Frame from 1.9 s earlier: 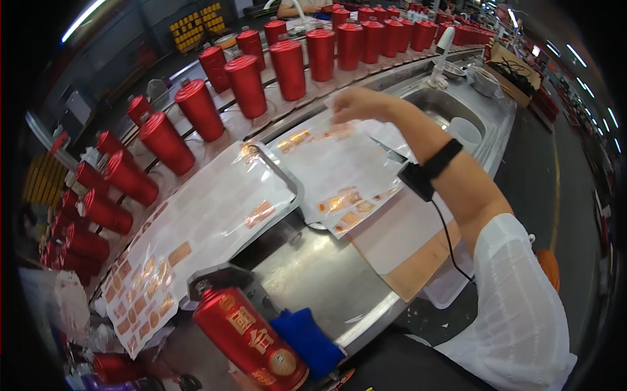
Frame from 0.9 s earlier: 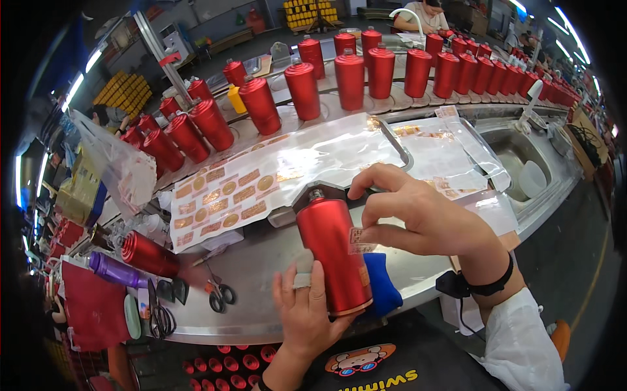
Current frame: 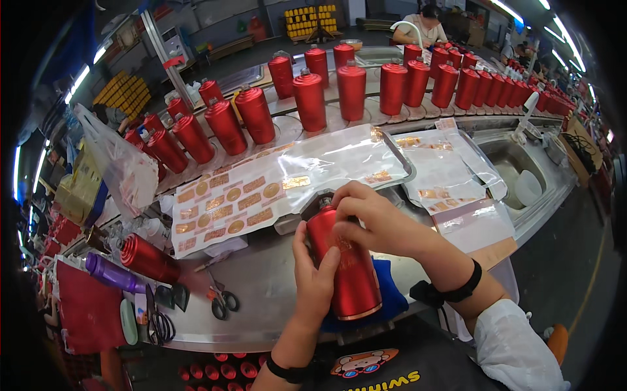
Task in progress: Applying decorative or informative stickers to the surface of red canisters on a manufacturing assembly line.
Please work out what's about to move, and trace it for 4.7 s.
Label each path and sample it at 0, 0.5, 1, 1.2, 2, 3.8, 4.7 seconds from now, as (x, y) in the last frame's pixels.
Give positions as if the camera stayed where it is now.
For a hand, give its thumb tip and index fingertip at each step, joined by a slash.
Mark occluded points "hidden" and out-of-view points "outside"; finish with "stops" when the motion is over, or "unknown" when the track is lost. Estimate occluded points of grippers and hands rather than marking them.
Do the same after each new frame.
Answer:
red canister: (344, 262) (342, 262) (336, 261) (334, 261) (330, 262) stops
square gold seal sticker: (345, 246) (337, 249) (332, 248) (330, 248) stops
dark green scraper: hidden hidden hidden hidden (373, 279) (358, 294) hidden
left hand: (333, 248)/(307, 223) (328, 244)/(309, 222) (330, 249)/(302, 222) (328, 249)/(298, 223) (326, 251)/(293, 223) (318, 253)/(293, 224) (324, 251)/(294, 223)
right hand: (337, 237)/(345, 228) (347, 251)/(359, 238) (338, 245)/(352, 236) (335, 245)/(350, 235) (374, 271)/(366, 249) (361, 283)/(355, 268) unknown

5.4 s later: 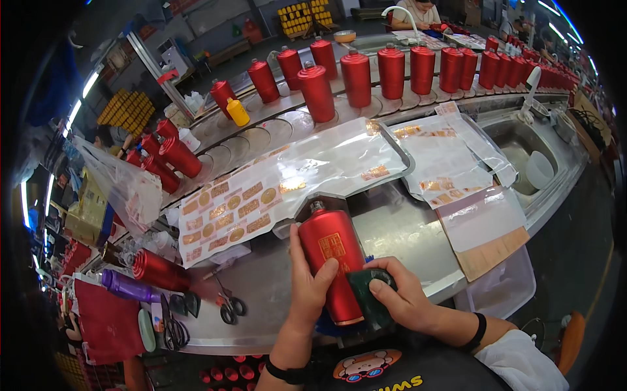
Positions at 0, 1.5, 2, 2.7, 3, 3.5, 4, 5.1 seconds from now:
red canister: (336, 265) (337, 262) (339, 263) (338, 264) (339, 265) (354, 259) (356, 285) hidden
square gold seal sticker: (332, 249) (333, 246) (334, 248) (331, 250) (334, 247) (348, 258) (362, 269) hidden
dark green scraper: hidden (354, 263) (337, 200) (327, 239) (376, 279) (331, 222) (404, 231) (269, 326)
left hand: (333, 259)/(298, 225) (352, 320)/(305, 262) (366, 325)/(312, 278) (362, 319)/(299, 276) (348, 305)/(314, 248) (320, 200)/(337, 202) (325, 220)/(337, 221) (218, 331)/(212, 332)

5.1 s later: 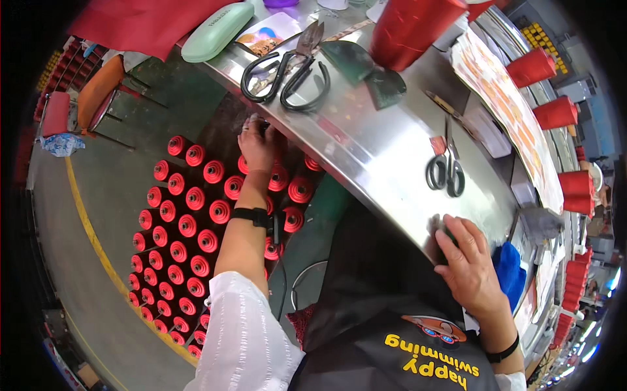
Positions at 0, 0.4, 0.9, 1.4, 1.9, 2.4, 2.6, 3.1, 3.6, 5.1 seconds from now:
red canister: (411, 27) (411, 27) (411, 27) (411, 27) (446, 48) (500, 261) (506, 259) (515, 256) (497, 251) (518, 258)
dark green scraper: (443, 235) (447, 230) (466, 215) hidden hidden hidden hidden hidden hidden hidden
left hand: (271, 128)/(262, 121) (285, 150)/(272, 137) (319, 186)/(317, 172) outside outside (538, 207)/(534, 222) (541, 205)/(536, 221) (495, 302)/(519, 237) (467, 287)/(506, 257) (485, 292)/(515, 254)
right hand: (442, 272)/(442, 236) (436, 270)/(438, 243) (452, 238)/(449, 211) (522, 262)/(527, 248) (523, 287)/(537, 278) (479, 311)/(518, 290) (485, 304)/(524, 285) (501, 300)/(520, 281) (537, 271)/(535, 265) (518, 269)/(519, 265)

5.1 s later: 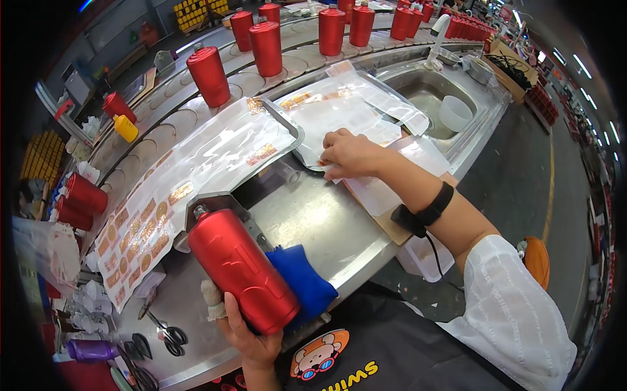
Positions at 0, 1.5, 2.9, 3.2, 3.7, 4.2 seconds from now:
red canister: (242, 270) (272, 308) (240, 271) (241, 271) (239, 272) (243, 274)
gold lettering sticker: hidden hidden (239, 120) (294, 101) (295, 112) (232, 266)
left hand: (281, 314)/(225, 292) (258, 255)/(254, 241) (250, 293)/(209, 262) (238, 296)/(205, 263) (235, 292)/(206, 258) (231, 278)/(202, 245)
right hand: (331, 171)/(329, 166) (272, 249)/(255, 237) (241, 112)/(242, 105) (298, 93)/(304, 93) (299, 118)/(305, 110) (225, 244)/(226, 230)

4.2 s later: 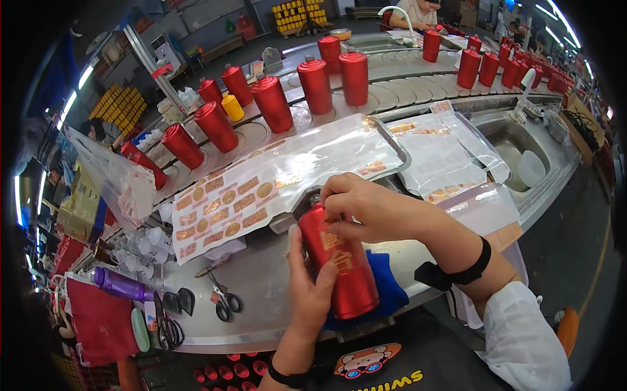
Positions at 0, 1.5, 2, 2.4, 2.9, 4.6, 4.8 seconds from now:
dark green scraper: hidden (424, 185) (466, 193) (460, 191) (451, 195) (475, 213) (474, 213)
purple water bottle: (122, 285) (122, 285) (125, 281) (123, 284) (114, 305) outside hidden
left hand: (326, 262)/(301, 229) (133, 280)/(106, 292) (131, 274)/(110, 288) (124, 275)/(114, 289) (127, 309)/(101, 299) unknown
right hand: (331, 232)/(337, 220) (415, 190)/(404, 174) (459, 188)/(453, 170) (455, 184)/(448, 166) (444, 188)/(437, 169) (469, 206)/(466, 191) (467, 207)/(463, 192)

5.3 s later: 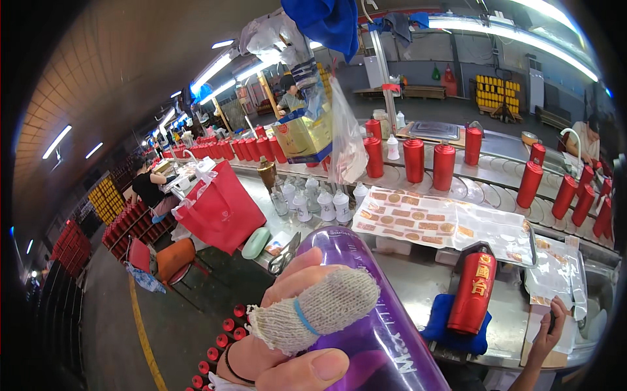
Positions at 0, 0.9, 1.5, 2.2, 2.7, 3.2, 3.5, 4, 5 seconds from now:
purple water bottle: (367, 314) (354, 321) (347, 326) (351, 318) (349, 322) (344, 337) (350, 320) (348, 327) (355, 307)

